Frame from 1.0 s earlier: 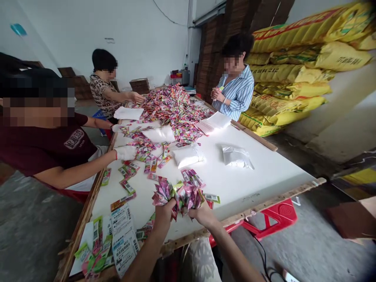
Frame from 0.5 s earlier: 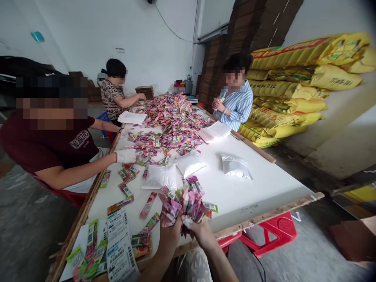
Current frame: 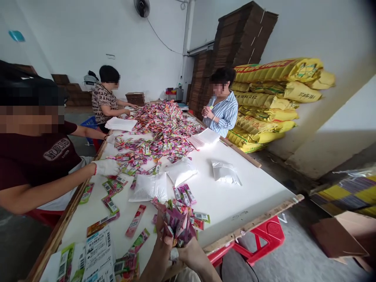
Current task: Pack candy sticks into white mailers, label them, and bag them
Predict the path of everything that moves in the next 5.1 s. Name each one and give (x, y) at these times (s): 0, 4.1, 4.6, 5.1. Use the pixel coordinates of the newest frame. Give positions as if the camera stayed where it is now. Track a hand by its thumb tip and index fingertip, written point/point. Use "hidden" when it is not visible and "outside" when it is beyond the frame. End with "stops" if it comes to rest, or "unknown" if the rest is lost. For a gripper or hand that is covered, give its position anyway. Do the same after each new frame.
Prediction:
bunch of colorful candy sticks: (177, 223) hidden hidden (196, 260)

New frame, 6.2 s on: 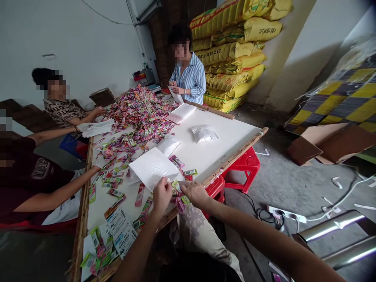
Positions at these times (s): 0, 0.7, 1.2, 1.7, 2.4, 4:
bunch of colorful candy sticks: (181, 197) (178, 188) (181, 189) (181, 184) (179, 181) hidden
white bubble mailer: (154, 168) (152, 172) (158, 169) (164, 166) (168, 161) (156, 192)
left hand: (169, 184)/(170, 185) (171, 186)/(171, 188) (171, 187)/(172, 189) (165, 194)/(162, 189) unknown
right hand: (189, 194)/(183, 189) (184, 193)/(184, 183) (184, 193)/(184, 184) (187, 190)/(187, 187) (184, 187)/(185, 185) unknown

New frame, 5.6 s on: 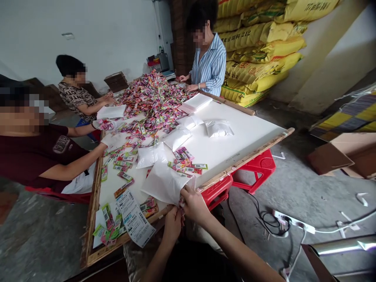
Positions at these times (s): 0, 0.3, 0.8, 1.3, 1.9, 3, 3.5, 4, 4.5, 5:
bunch of colorful candy sticks: (182, 201) (184, 202) (187, 197) (186, 200) (188, 198) (187, 195) (158, 155) (155, 159) (161, 167) (151, 163)
white bubble mailer: (166, 184) (164, 185) (166, 186) (163, 183) (166, 181) (164, 189) (160, 166) (160, 167) (165, 176) (160, 173)
red and green candy stick packet: (193, 171) (193, 171) (202, 163) (191, 191) hidden hidden hidden hidden hidden hidden
pink and green candy stick packet: hidden hidden (178, 168) (178, 168) (180, 168) (187, 184) hidden hidden hidden hidden
left hand: (182, 206)/(182, 215) (181, 207)/(180, 217) (174, 207)/(168, 205) (179, 192)/(178, 190) (178, 191)/(177, 192) (183, 209)/(183, 217) (148, 170)/(147, 184) (147, 167)/(149, 177) (153, 173)/(154, 186) (145, 178)/(145, 194)
right hand: (185, 204)/(179, 197) (188, 207)/(179, 197) (211, 169)/(207, 163) (205, 195)/(197, 193) (186, 166)/(182, 165) (192, 180)/(191, 181) (173, 142)/(175, 144) (173, 138)/(172, 140) (177, 143)/(176, 145) (173, 141)/(168, 144)

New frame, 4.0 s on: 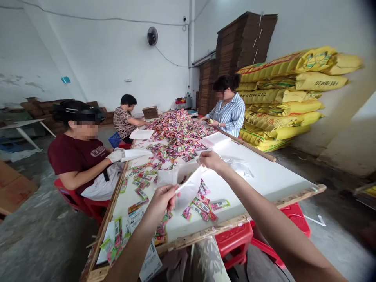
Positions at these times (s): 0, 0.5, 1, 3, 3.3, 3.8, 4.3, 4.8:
bunch of colorful candy sticks: (184, 179) (187, 187) (182, 181) hidden hidden hidden hidden hidden
white bubble mailer: (187, 187) (190, 197) (188, 192) (199, 242) (200, 246) (198, 244) (199, 248) (197, 253)
left hand: (179, 183)/(177, 193) (182, 190)/(180, 203) (178, 192)/(174, 206) unknown
right hand: (199, 165)/(199, 167) (202, 170)/(201, 172) (201, 168)/(197, 169) (206, 213)/(201, 207) (184, 206)/(179, 204) (283, 259)/(283, 254) (208, 222)/(210, 223) (208, 241)/(197, 232)

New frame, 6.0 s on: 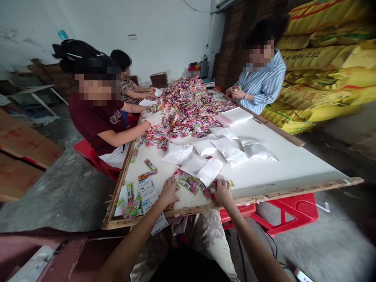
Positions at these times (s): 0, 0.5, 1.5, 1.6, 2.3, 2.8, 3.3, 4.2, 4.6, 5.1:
white bubble mailer: (202, 168) (202, 168) (202, 168) (202, 168) (202, 168) (199, 169) (200, 181) (188, 169) stops
white bubble mailer: (177, 154) (177, 154) (177, 154) (177, 154) (177, 154) (177, 154) (177, 154) (177, 154) (177, 153) (169, 181)
strip of shipping labels: (151, 203) (151, 208) (154, 201) (153, 206) (143, 193) (151, 204) (157, 219) (148, 205) (153, 205) (152, 208)
single shipping label: hidden (154, 216) (162, 210) (163, 213) (221, 149) (204, 169) (203, 181) (192, 171) stops
single shipping label: hidden hidden hidden hidden (140, 191) (144, 195) (155, 211) (185, 140) (182, 151) (177, 176)
left hand: (178, 202)/(177, 183) (147, 231)/(142, 240) (149, 197)/(156, 194) (153, 196)/(156, 193) (150, 194)/(146, 190) (156, 200)/(152, 194) (165, 218)/(163, 210) (151, 204)/(146, 201) (154, 204)/(154, 205) (152, 205)/(153, 205)
right hand: (212, 190)/(214, 181) (176, 209)/(173, 205) (161, 202)/(159, 189) (166, 207)/(162, 199) (217, 155)/(223, 152) (191, 172)/(198, 161) (179, 192)/(183, 175) (186, 139)/(188, 136) (178, 162)/(179, 148) (183, 183)/(175, 168)

